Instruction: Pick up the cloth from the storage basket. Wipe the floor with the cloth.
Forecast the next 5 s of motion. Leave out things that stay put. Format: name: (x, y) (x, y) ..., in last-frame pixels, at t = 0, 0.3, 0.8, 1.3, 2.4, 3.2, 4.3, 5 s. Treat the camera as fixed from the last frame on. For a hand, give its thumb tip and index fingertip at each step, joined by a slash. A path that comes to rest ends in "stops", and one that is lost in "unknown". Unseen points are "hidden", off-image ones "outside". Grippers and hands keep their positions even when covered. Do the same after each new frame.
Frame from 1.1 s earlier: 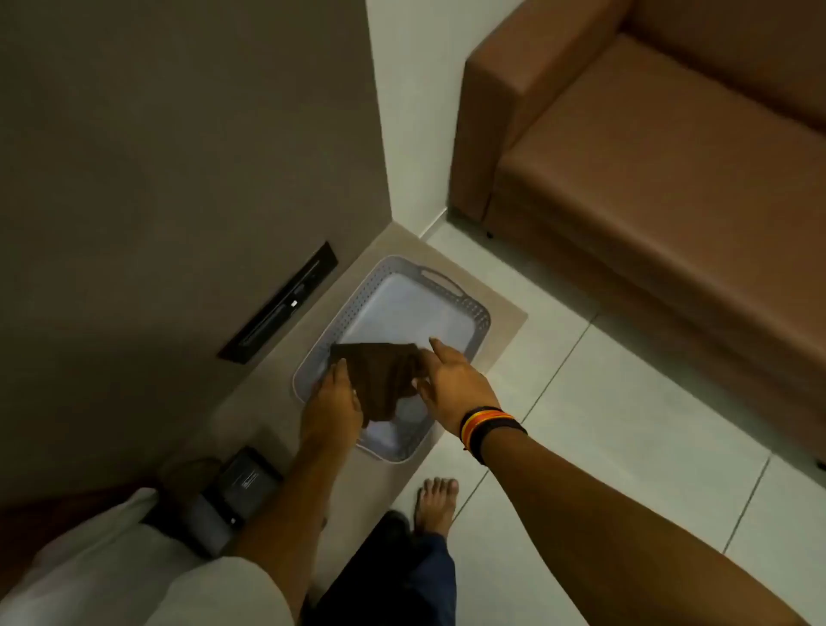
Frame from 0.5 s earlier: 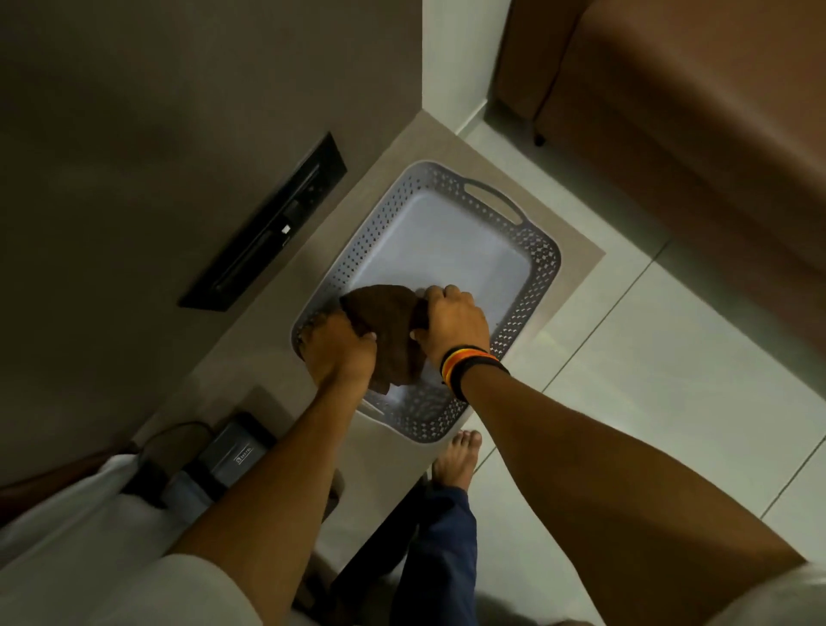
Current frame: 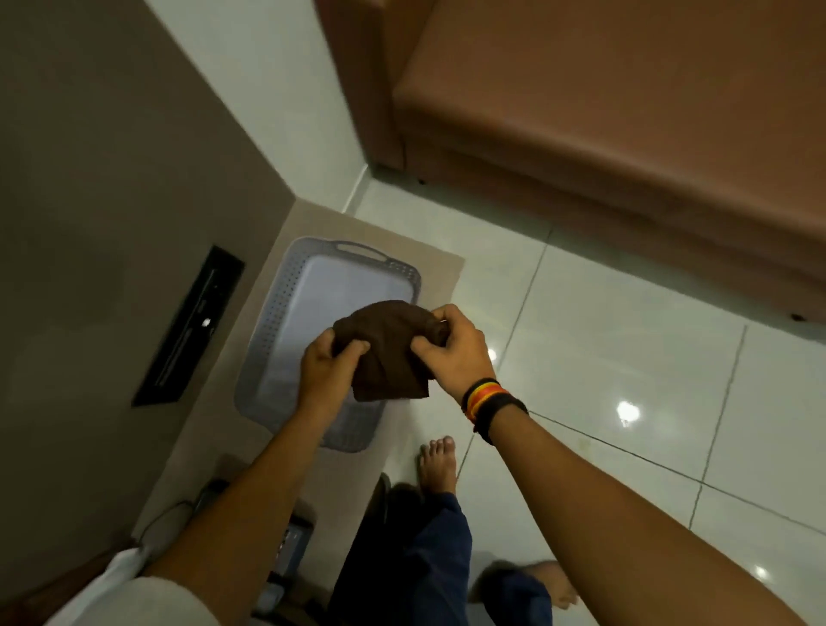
dark brown cloth: (388, 347) (558, 397) (616, 507) (583, 481) (570, 440) (610, 461) (570, 424) (598, 436)
left hand: (364, 345)/(361, 332) (533, 382)/(527, 370) (608, 497)/(587, 484) (542, 470)/(556, 434) (517, 460)/(548, 403) (516, 460)/(548, 402) (527, 428)/(551, 366) (521, 425)/(546, 365)
right hand: (417, 341)/(425, 331) (600, 399)/(604, 390) (644, 506)/(648, 499) (576, 467)/(608, 475) (538, 443)/(559, 426) (579, 457)/(599, 442) (543, 434)/(557, 410) (569, 432)/(587, 418)

